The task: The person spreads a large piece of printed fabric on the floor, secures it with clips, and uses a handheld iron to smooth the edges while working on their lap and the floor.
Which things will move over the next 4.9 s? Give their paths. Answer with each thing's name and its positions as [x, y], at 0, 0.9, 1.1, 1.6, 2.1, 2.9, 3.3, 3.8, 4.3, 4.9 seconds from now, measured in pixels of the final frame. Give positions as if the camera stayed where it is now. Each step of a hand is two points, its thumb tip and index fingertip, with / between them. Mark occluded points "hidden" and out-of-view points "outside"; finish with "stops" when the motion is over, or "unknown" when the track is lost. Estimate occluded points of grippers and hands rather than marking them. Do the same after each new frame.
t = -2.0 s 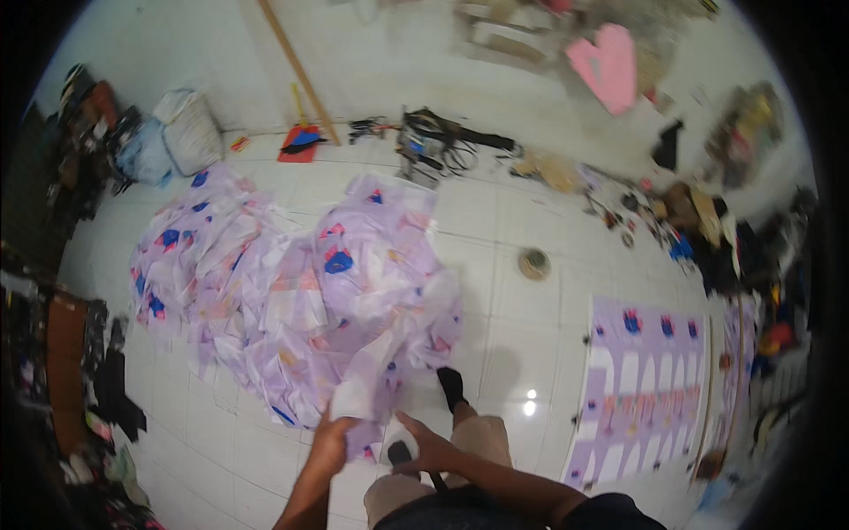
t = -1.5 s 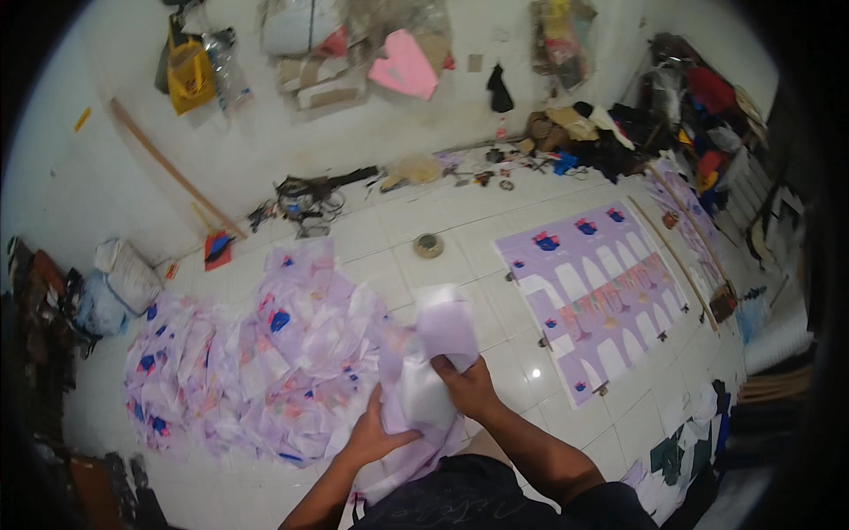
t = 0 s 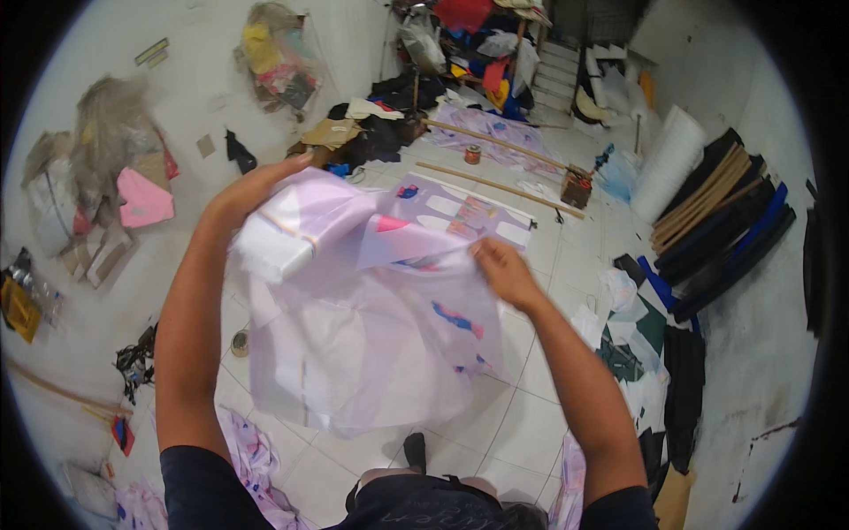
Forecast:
purple printed fabric sheet: [365, 298] [556, 200] [568, 183] [557, 167] [543, 137] [520, 129] [532, 187] [525, 235] [532, 235] [546, 239]
left hand: [307, 160]/[312, 180] [539, 92]/[539, 84] [555, 79]/[552, 76] [516, 43]/[514, 52] [569, 175]/[540, 149] [425, 134]/[407, 132] [573, 222]/[550, 210] [599, 301]/[591, 297] [580, 244]/[573, 247] [565, 250]/[554, 248]
right hand: [474, 250]/[472, 259] [585, 232]/[585, 224] [560, 270]/[559, 253] [552, 196]/[551, 166] [568, 90]/[556, 92] [533, 59]/[528, 60] [568, 146]/[567, 146] [570, 191]/[569, 192] [568, 213]/[549, 206] [557, 180]/[553, 178]

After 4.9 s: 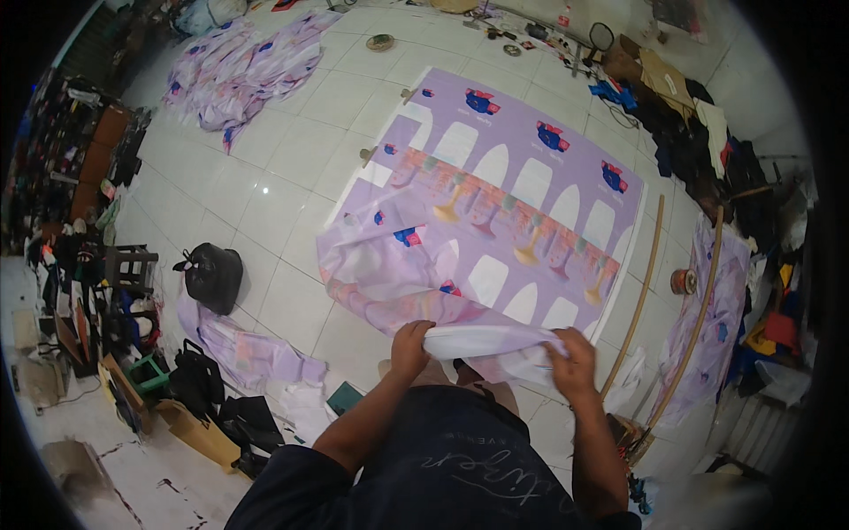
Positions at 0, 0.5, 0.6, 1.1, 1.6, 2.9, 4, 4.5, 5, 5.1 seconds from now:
purple printed fabric sheet: [418, 291] [412, 260] [421, 258] [461, 274] [558, 318] [559, 252] [484, 306] [491, 324] [527, 268] [556, 243]
left hand: [428, 343]/[432, 321] [501, 351]/[506, 324] [466, 349]/[473, 325] [504, 318]/[516, 286] [439, 241]/[452, 222] [412, 161]/[432, 100] [290, 319]/[292, 309] [299, 318]/[295, 312] [374, 166]/[370, 163] [397, 120]/[387, 118]
right hand: [543, 346]/[547, 336] [501, 353]/[514, 320] [514, 360]/[520, 339] [576, 383]/[587, 376] [698, 358]/[707, 356] [714, 361]/[723, 334] [553, 458]/[556, 450] [585, 437]/[588, 425] [654, 290]/[658, 275] [693, 251]/[697, 238]

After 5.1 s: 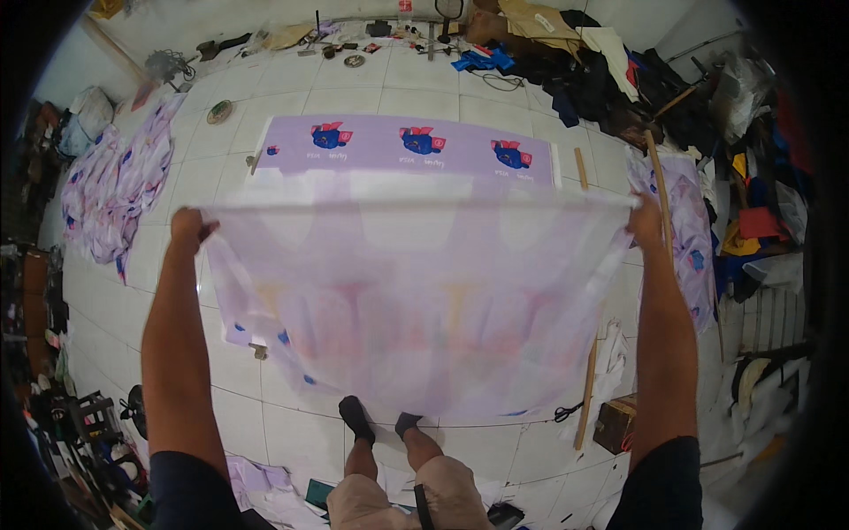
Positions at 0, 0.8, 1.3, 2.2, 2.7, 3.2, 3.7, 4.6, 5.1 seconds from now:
purple printed fabric sheet: [418, 302] [441, 90] [440, 250] [409, 209] [409, 240] [405, 239] [415, 238] [434, 248] [434, 248]

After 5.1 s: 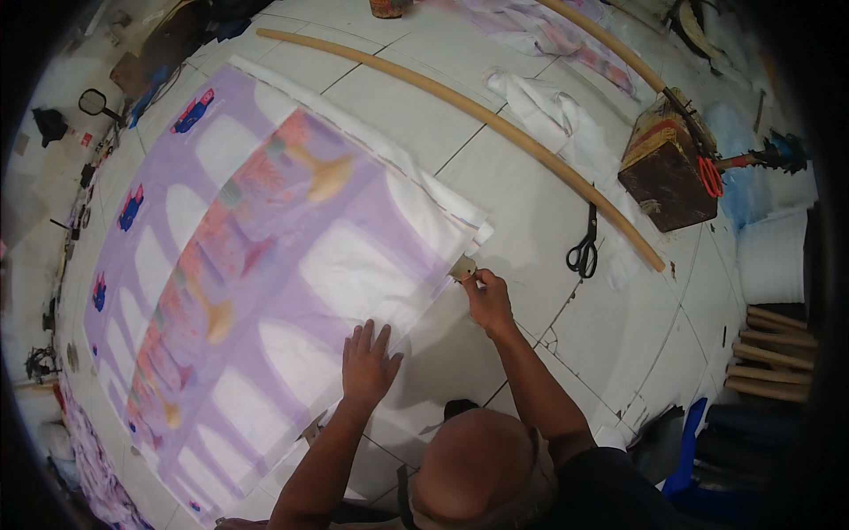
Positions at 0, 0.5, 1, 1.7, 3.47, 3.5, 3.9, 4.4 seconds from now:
large metal bulldog clip: [463, 269] [464, 267] [467, 268] [525, 270] stops
left hand: [398, 357]/[386, 327] [396, 357]/[384, 331] [330, 360]/[302, 341] [256, 388]/[233, 388] [407, 333]/[405, 320] [406, 333]/[405, 320] [408, 328]/[406, 325] [415, 327]/[408, 318]
right hand: [464, 275]/[471, 281] [465, 269]/[468, 285] [485, 277]/[483, 288] [467, 266]/[464, 244] [469, 277]/[461, 256] [469, 278]/[463, 259] [450, 284]/[455, 286] [447, 283]/[452, 281]

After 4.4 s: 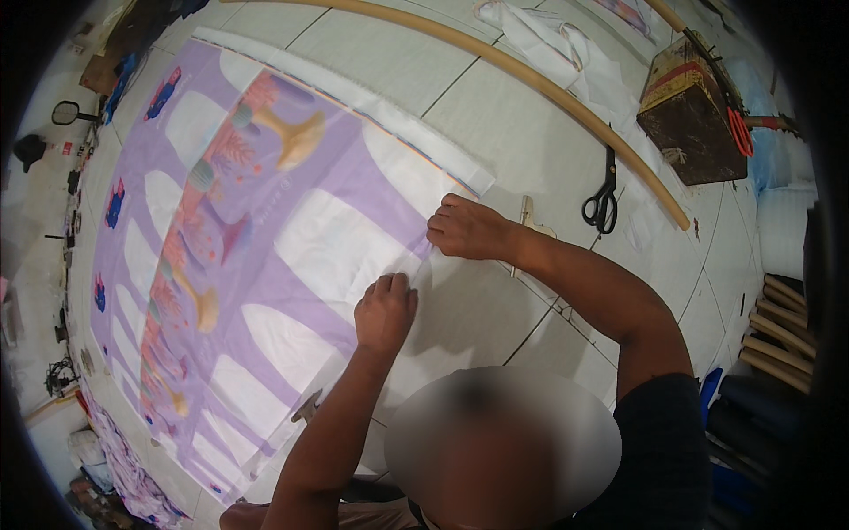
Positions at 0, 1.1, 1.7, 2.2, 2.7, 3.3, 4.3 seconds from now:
purple printed fabric sheet: [239, 238] [238, 243] [238, 243] [238, 243] [238, 243] [223, 292] [202, 338]
large metal bulldog clip: [532, 225] [530, 236] [447, 314] [443, 233] stops
left hand: [410, 293]/[401, 283] [409, 290]/[404, 279] [411, 293]/[406, 278] [412, 293]/[407, 277] [321, 346]/[319, 321] [266, 451]/[250, 447] [305, 426]/[289, 408]
right hand: [444, 241]/[449, 239] [536, 245]/[553, 239] [474, 308]/[475, 307] [464, 239]/[466, 243] [464, 257]/[489, 237] [379, 330]/[369, 302] [333, 407]/[363, 404]

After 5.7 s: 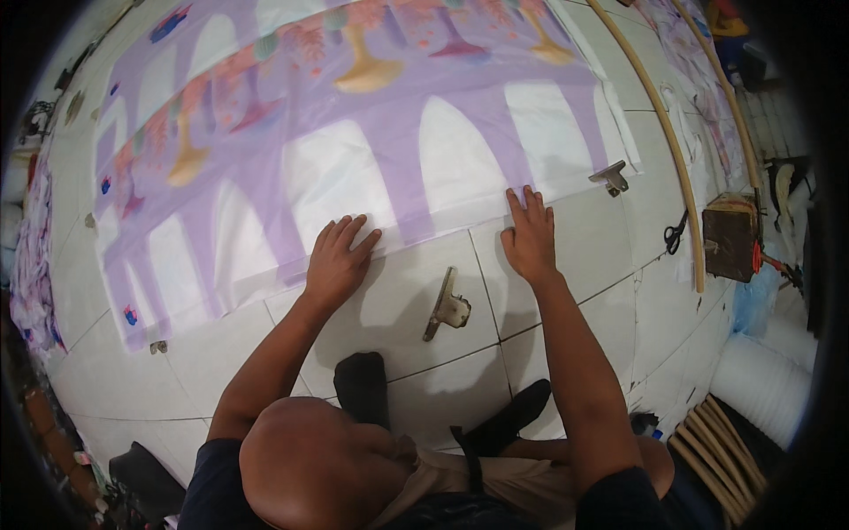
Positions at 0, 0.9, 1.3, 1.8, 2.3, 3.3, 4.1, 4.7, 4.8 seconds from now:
large metal bulldog clip: [447, 306] [447, 306] [447, 306] [447, 306] [446, 303] [449, 234] [437, 230] [418, 243] [418, 243]
left hand: [367, 254]/[376, 232] [326, 269]/[333, 251] [371, 263]/[369, 241] [386, 253]/[388, 239] [387, 256]/[389, 240] [384, 254]/[389, 238] [350, 277]/[348, 261] [224, 379]/[203, 379] [229, 379]/[207, 379]
right hand: [512, 228]/[510, 194] [483, 234]/[478, 216] [480, 235]/[478, 218] [478, 238]/[486, 223] [450, 316]/[465, 305] [466, 244]/[458, 255] [461, 247]/[468, 262] [402, 208]/[414, 194] [391, 208]/[402, 192]

